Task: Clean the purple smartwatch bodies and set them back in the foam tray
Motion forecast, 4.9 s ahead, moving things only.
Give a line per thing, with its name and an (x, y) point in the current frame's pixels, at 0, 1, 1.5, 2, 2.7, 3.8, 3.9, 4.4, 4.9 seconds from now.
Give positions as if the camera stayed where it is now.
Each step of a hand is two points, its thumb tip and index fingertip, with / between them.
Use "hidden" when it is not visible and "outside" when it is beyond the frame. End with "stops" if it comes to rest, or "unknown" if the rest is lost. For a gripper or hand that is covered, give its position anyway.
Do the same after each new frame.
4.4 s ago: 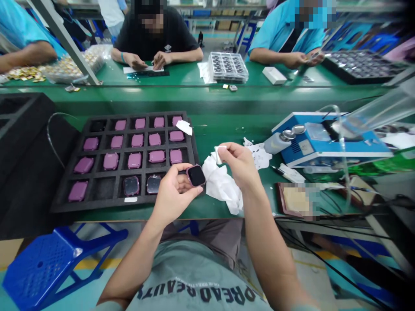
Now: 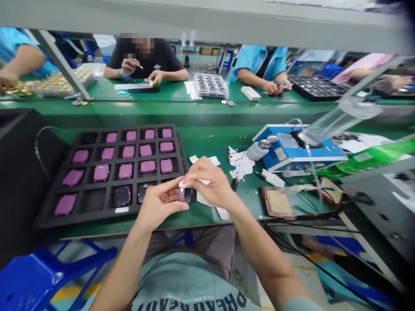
small white cleaning wipe: (184, 184) (185, 186) (196, 191) (184, 179) (188, 177) (188, 184) (181, 176) (189, 170) (185, 178)
left hand: (190, 211)/(184, 180) (193, 215)/(186, 181) (191, 208)/(179, 181) (195, 206)/(183, 183) (195, 200)/(184, 181) (190, 207)/(181, 181) (188, 208)/(180, 181) (178, 204)/(176, 178) (181, 201)/(177, 179)
right hand: (183, 188)/(179, 193) (186, 183)/(182, 186) (197, 189)/(195, 193) (190, 175)/(184, 179) (190, 175)/(189, 179) (185, 180)/(182, 185) (182, 174)/(178, 179) (189, 165)/(186, 168) (184, 178)/(183, 182)

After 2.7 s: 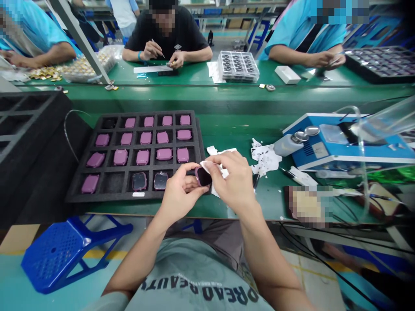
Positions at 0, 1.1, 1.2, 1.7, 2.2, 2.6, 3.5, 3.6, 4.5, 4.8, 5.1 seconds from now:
purple smartwatch body: (203, 176) (198, 179) (197, 181) (191, 176) (193, 178) (194, 172) (192, 179) (194, 179) (196, 180) (201, 181) (205, 182)
small white cleaning wipe: (205, 165) (205, 173) (197, 163) (208, 158) (203, 166) (202, 181) (201, 184) (208, 181) (206, 185) (204, 183) (224, 172)
left hand: (211, 190)/(200, 169) (206, 197)/(197, 169) (204, 197)/(196, 169) (194, 193)/(193, 166) (197, 190)/(193, 167) (203, 188)/(190, 167) (212, 198)/(187, 176) (206, 193)/(185, 175) (215, 201)/(189, 177) (220, 202)/(197, 180) (221, 201)/(201, 180)
right hand: (207, 163)/(205, 168) (202, 169)/(199, 173) (198, 162)/(194, 167) (207, 153)/(204, 156) (202, 166)/(200, 171) (203, 179)/(202, 182) (203, 181)/(203, 187) (208, 177)/(208, 183) (207, 184)/(209, 188) (206, 178)/(207, 184) (222, 171)/(222, 176)

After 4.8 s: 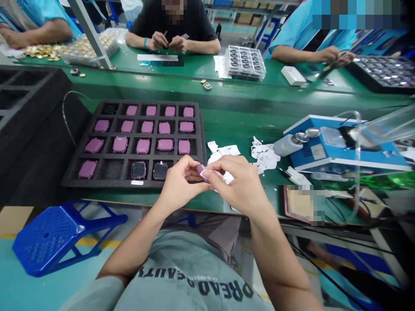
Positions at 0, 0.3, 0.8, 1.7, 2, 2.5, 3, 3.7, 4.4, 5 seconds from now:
small white cleaning wipe: (204, 175) (225, 164) (211, 162) (210, 180) (224, 176) (220, 181) (207, 186) (220, 164) (211, 177) (212, 182)
left hand: (219, 193)/(197, 171) (220, 192)/(201, 171) (218, 193)/(201, 172) (220, 192)/(206, 172) stops
right hand: (206, 169)/(207, 175) (223, 163)/(223, 168) (214, 162)/(213, 167) (214, 177)/(214, 181) (226, 175)/(226, 178) (220, 176)/(219, 181) (213, 179)/(211, 183) (220, 163)/(220, 168) (214, 175)/(213, 179) (214, 181)/(213, 184)

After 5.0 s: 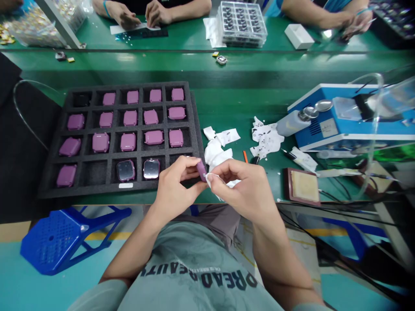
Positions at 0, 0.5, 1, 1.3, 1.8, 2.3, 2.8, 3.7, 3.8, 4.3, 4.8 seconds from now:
purple smartwatch body: (202, 171) (203, 173) (202, 171) (203, 171) (202, 170) (201, 170) (194, 166) (188, 161) (190, 161) (188, 165) (190, 170)
small white cleaning wipe: (209, 179) (203, 168) (210, 182) (219, 179) (224, 175) (223, 175) (203, 173) (214, 168) (215, 168) (208, 179) (207, 184)
left hand: (213, 184)/(201, 167) (213, 185)/(203, 169) (216, 187)/(198, 167) (220, 190)/(198, 166) (219, 192)/(197, 165) (218, 191)/(193, 164) (209, 186)/(184, 161) (197, 180)/(183, 150) (198, 179)/(184, 149) (198, 182)/(181, 151) (201, 188)/(184, 161)
right hand: (211, 178)/(211, 182) (206, 168)/(204, 171) (212, 181)/(211, 186) (219, 177)/(218, 182) (224, 173)/(225, 178) (222, 172)/(223, 178) (208, 175)/(205, 182) (216, 166)/(216, 171) (216, 166)/(216, 172) (209, 173)/(210, 179) (208, 178)/(207, 184)

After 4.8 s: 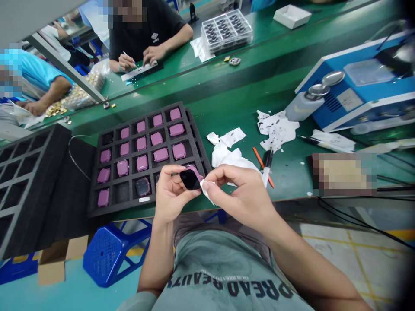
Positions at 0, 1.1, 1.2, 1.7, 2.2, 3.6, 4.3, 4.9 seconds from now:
purple smartwatch body: (191, 179) (197, 181) (204, 186) (198, 178) (203, 181) (208, 182) (210, 182) (207, 185)
small white cleaning wipe: (206, 188) (209, 178) (203, 168) (223, 159) (201, 160) (201, 177) (228, 173) (217, 179)
left hand: (203, 193)/(184, 172) (211, 196)/(193, 174) (212, 199)/(197, 176) (207, 194)/(191, 170) (211, 198)/(200, 172) (209, 191)/(205, 172) (204, 187)/(209, 179) (207, 190)/(201, 181)
right hand: (206, 183)/(205, 188) (205, 174)/(207, 177) (202, 168)/(206, 171) (223, 152)/(221, 155) (205, 157)/(202, 165) (206, 174)/(203, 178) (232, 170)/(226, 176) (219, 176)/(213, 181)

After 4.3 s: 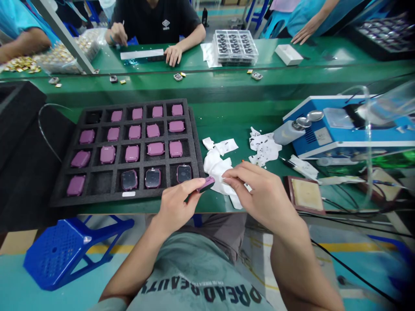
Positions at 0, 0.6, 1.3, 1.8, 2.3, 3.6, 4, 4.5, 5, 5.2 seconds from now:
purple smartwatch body: (206, 185) (202, 188) (183, 181) (194, 183) (198, 182) (200, 184) (201, 181) (199, 186) (201, 180) (203, 180)
small white cleaning wipe: (224, 179) (214, 184) (208, 185) (200, 162) (201, 163) (197, 175) (219, 168) (199, 178) (226, 163) (224, 168)
left hand: (197, 190)/(207, 183) (200, 193)/(198, 182) (193, 199)/(181, 168) (202, 199)/(189, 170) (204, 198)/(195, 170) (206, 200)/(199, 170) (205, 197)/(198, 168) (205, 195)/(200, 171) (208, 192)/(197, 171) (205, 190)/(198, 172)
right hand: (228, 177)/(222, 181) (216, 181)/(209, 185) (211, 183)/(209, 188) (201, 155)/(198, 159) (206, 163)/(199, 169) (200, 168)/(196, 174) (221, 168)/(218, 172) (209, 172)/(203, 177) (230, 163)/(227, 167) (225, 170)/(221, 174)

